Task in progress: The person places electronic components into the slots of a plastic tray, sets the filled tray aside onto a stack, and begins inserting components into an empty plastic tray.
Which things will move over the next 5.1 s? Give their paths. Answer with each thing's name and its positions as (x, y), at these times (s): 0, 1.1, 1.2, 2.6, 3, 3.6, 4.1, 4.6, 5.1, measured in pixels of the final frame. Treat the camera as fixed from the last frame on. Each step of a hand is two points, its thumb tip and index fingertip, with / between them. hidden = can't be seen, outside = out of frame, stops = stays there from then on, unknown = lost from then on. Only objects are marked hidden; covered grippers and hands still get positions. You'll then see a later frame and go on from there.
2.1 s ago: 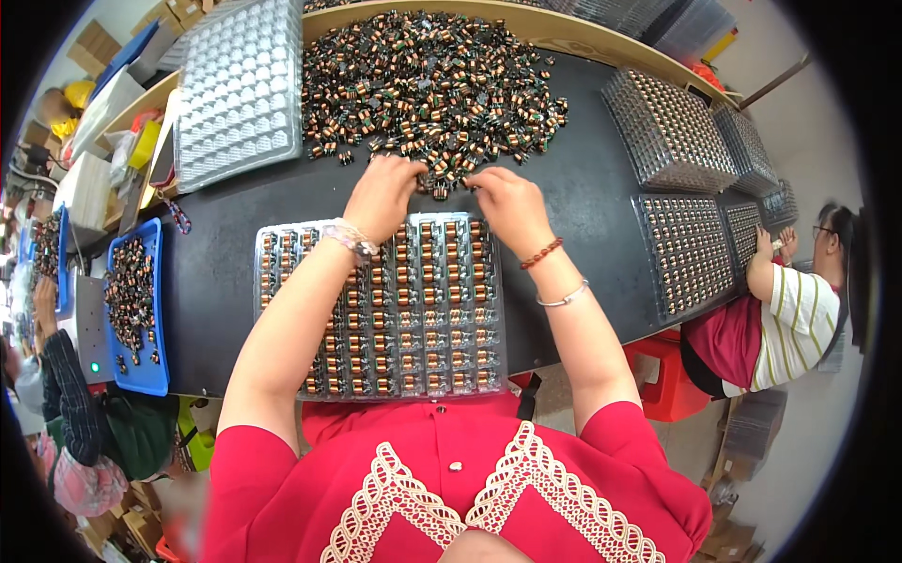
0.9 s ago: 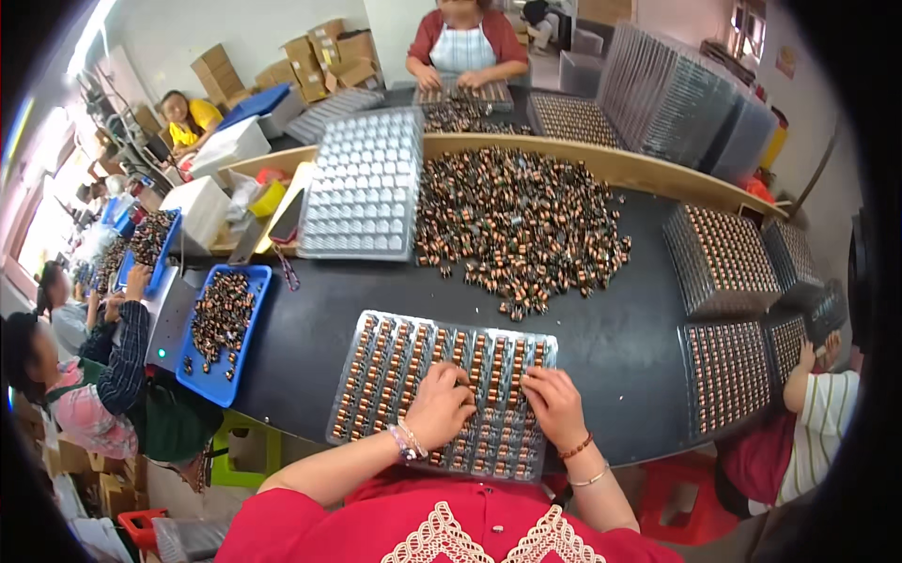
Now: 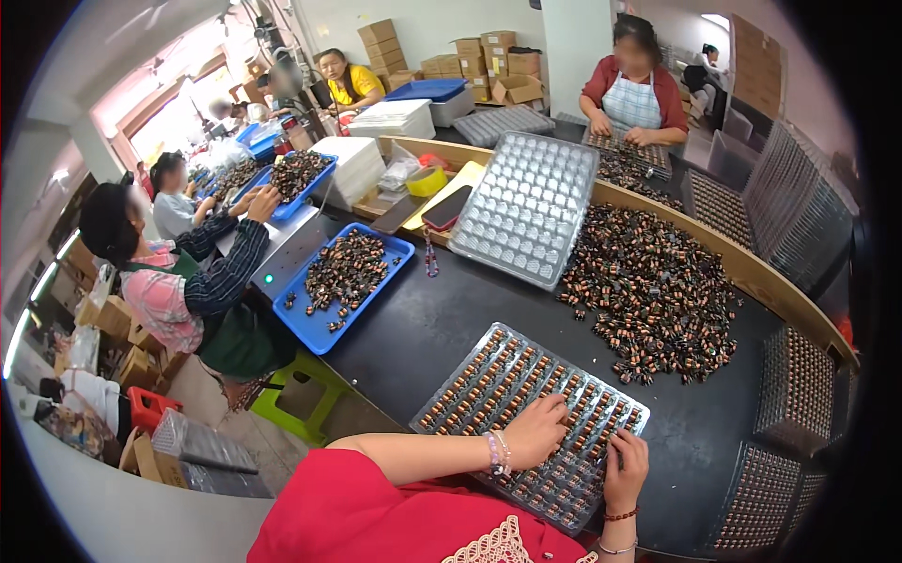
copper coil component: (612, 438) (610, 437) (617, 440) (612, 439) (613, 461) (605, 469) (609, 459) stops
copper coil component: hidden hidden hidden (595, 355) (568, 373) (564, 397) (560, 398) (557, 402) (565, 440)
copper coil component: hidden hidden hidden hidden hidden hidden hidden (680, 379) (616, 403)
left hand: (555, 444)/(556, 437) (616, 367)/(626, 358) (620, 365)/(631, 354) (590, 351)/(592, 345) (560, 370)/(569, 365) (560, 395)/(570, 386) (554, 399)/(564, 389) (552, 404)/(562, 392) (557, 446)/(567, 436)
right hand: (612, 447)/(615, 440) (616, 448)/(618, 437) (618, 453)/(620, 444) (611, 450)/(611, 439) (609, 472)/(613, 464) (602, 486)/(602, 477) (673, 399)/(696, 379) (669, 382)/(676, 366) (611, 411)/(619, 391)

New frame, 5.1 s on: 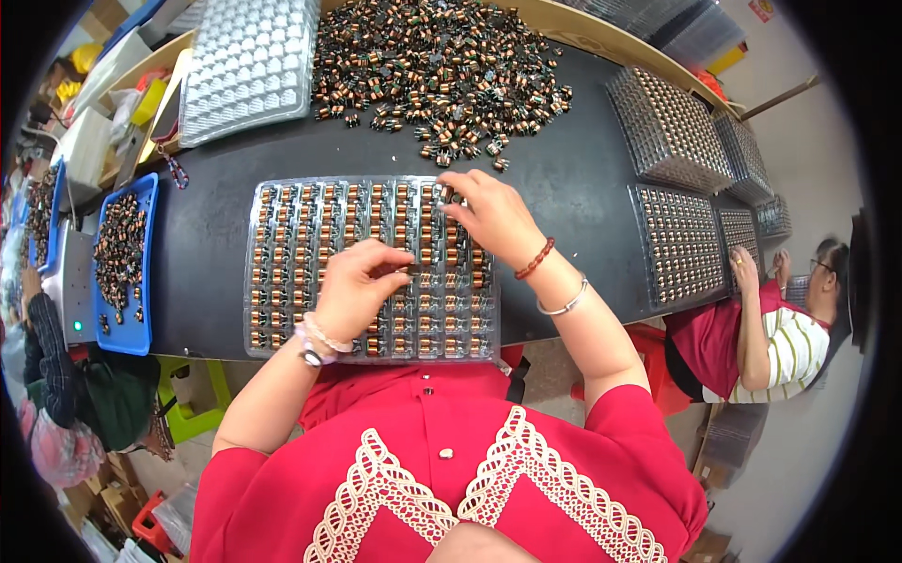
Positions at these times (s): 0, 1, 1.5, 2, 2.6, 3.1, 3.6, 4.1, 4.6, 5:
copper coil component: (411, 267) (427, 214) (451, 263) hidden hidden hidden hidden hidden hidden hidden
copper coil component: (450, 196) (471, 245) (476, 243) (475, 246) (474, 249) (479, 257) (479, 298) (476, 297) hidden hidden
copper coil component: hidden hidden hidden hidden hidden (416, 132) (424, 179) (412, 185) (400, 204) (393, 212)
copper coil component: hidden hidden hidden hidden hidden hidden hidden hidden (502, 155) (497, 200)
left hand: (406, 279)/(411, 261) (430, 223)/(426, 201) (444, 279)/(459, 254) (449, 292)/(460, 277) (423, 158)/(424, 142) (413, 138)/(413, 130) (417, 185)/(413, 174) (407, 190)/(404, 182) (399, 219)/(394, 211) (391, 225)/(386, 217)
right hand: (449, 207)/(446, 180) (472, 256)/(469, 235) (480, 256)/(479, 236) (483, 258)/(482, 241) (482, 263)/(480, 251) (493, 274)/(488, 262) (482, 311)/(487, 289) (489, 297)/(493, 290) (511, 170)/(509, 159) (504, 193)/(498, 194)

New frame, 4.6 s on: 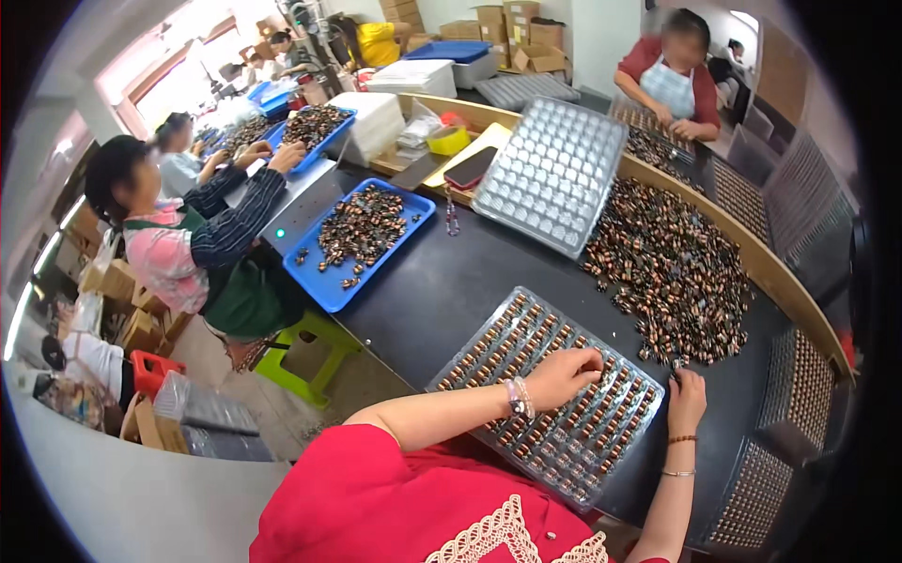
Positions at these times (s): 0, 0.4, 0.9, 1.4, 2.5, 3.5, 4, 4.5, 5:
copper coil component: (605, 366) (598, 368) (568, 370) (559, 421) (553, 428) hidden hidden hidden hidden
copper coil component: (676, 367) (659, 400) (614, 404) (601, 430) (607, 433) (632, 418) (635, 429) (596, 445) (590, 448)
copper coil component: hidden hidden hidden hidden hidden (642, 319) (610, 374) (575, 434) (572, 441)
left hand: (598, 376)/(597, 368) (592, 377)/(591, 368) (562, 378)/(563, 368) (554, 426)/(557, 421) (549, 432)/(554, 424) (636, 326)/(644, 319) (599, 382)/(601, 371) (568, 438)/(575, 430) (567, 448)/(572, 441)
right hand: (676, 383)/(679, 373) (666, 397)/(662, 396) (611, 415)/(616, 408) (601, 438)/(609, 429) (606, 441)/(613, 432) (630, 426)/(636, 419) (631, 431)/(637, 425) (597, 456)/(604, 447) (589, 458)/(596, 448)

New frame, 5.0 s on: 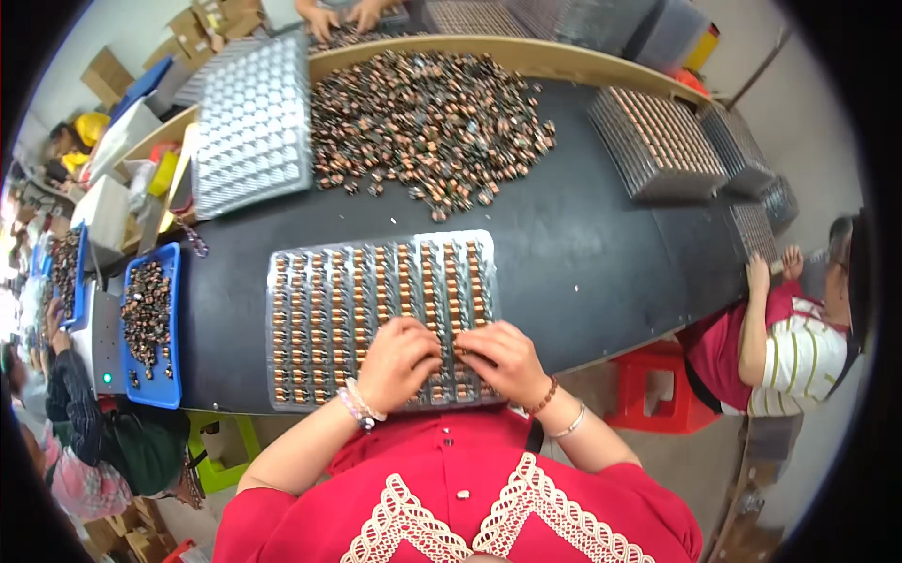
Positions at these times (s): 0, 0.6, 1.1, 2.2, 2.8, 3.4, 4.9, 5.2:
copper coil component: (437, 355) (448, 345) (450, 334) hidden hidden hidden hidden hidden
handful of copper coil components: hidden hidden hidden hidden hidden (448, 186) (429, 263) (431, 268)
left hand: (438, 363)/(435, 355) (448, 355)/(442, 346) (451, 359)/(450, 346) (379, 196)/(376, 168) (399, 201)/(395, 173) (415, 195)/(412, 184) (421, 281)/(426, 258) (426, 286)/(431, 259)
right hand: (468, 356)/(465, 344) (476, 352)/(475, 348) (477, 349)/(475, 345) (476, 210)/(470, 174) (462, 196)/(459, 159) (471, 200)/(462, 162) (441, 286)/(436, 270) (443, 283)/(438, 272)

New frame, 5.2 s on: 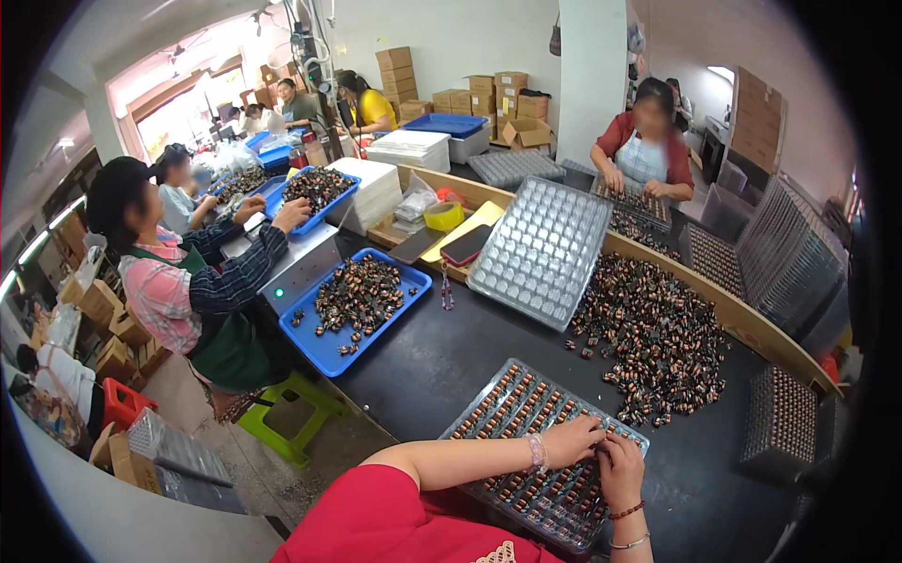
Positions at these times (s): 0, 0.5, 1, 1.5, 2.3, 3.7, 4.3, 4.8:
copper coil component: hidden hidden (591, 423) (580, 435) (543, 488) hidden hidden hidden
copper coil component: hidden hidden (606, 446) (627, 469) (609, 466) (606, 471) (607, 474) (607, 479)
left hand: (585, 450)/(602, 434) (590, 430)/(604, 419) (585, 429)/(594, 417) (577, 446)/(582, 429) (538, 491)/(539, 487) (580, 447)/(596, 439) (581, 448)/(600, 433) (578, 449)/(588, 436)
right hand: (601, 455)/(604, 445) (598, 457)/(604, 451) (604, 454)/(610, 454) (627, 477)/(631, 466) (607, 477)/(615, 468) (607, 483)/(612, 474) (606, 488)/(612, 480) (606, 492)/(611, 485)

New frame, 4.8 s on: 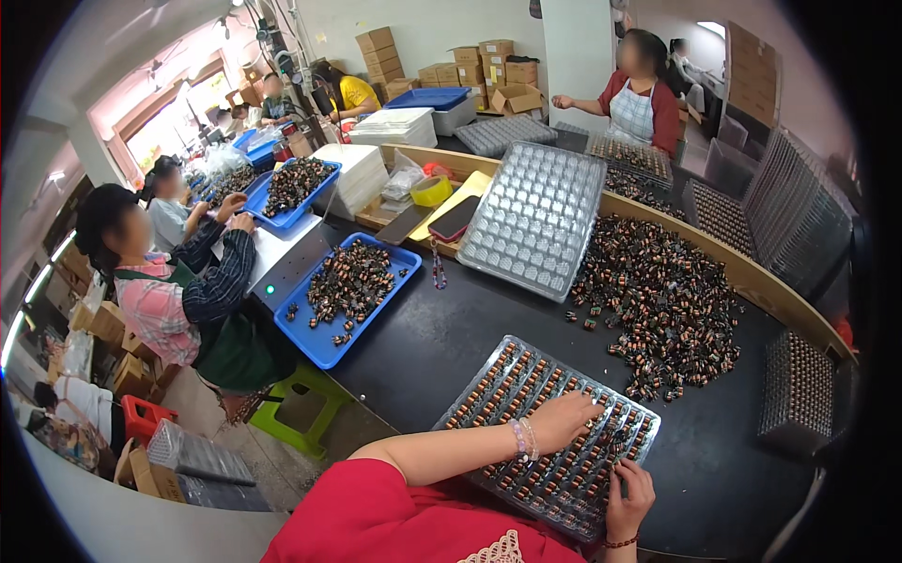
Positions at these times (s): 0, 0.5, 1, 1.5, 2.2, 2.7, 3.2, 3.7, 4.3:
copper coil component: (616, 463) (611, 470) (611, 486) (584, 502) (580, 502) hidden hidden hidden hidden
copper coil component: (598, 412) (593, 422) (571, 431) (564, 494) (565, 499) (565, 499) hidden hidden hidden
copper coil component: hidden hidden hidden hidden hidden (602, 438) (595, 414) (556, 413) (515, 424)
left hand: (584, 430)/(595, 416) (588, 432)/(594, 421) (565, 437)/(569, 425) (552, 494)/(559, 488) (574, 470)/(583, 460) (597, 442)/(608, 428) (584, 425)/(595, 416) (548, 419)/(557, 399) (508, 430)/(514, 423)
right hand: (616, 476)/(620, 469) (612, 479)/(618, 473) (609, 497)/(617, 489) (585, 512)/(595, 502) (580, 516)/(584, 506) (594, 498)/(602, 489) (623, 450)/(626, 438) (634, 460)/(640, 449) (627, 462)/(636, 453)

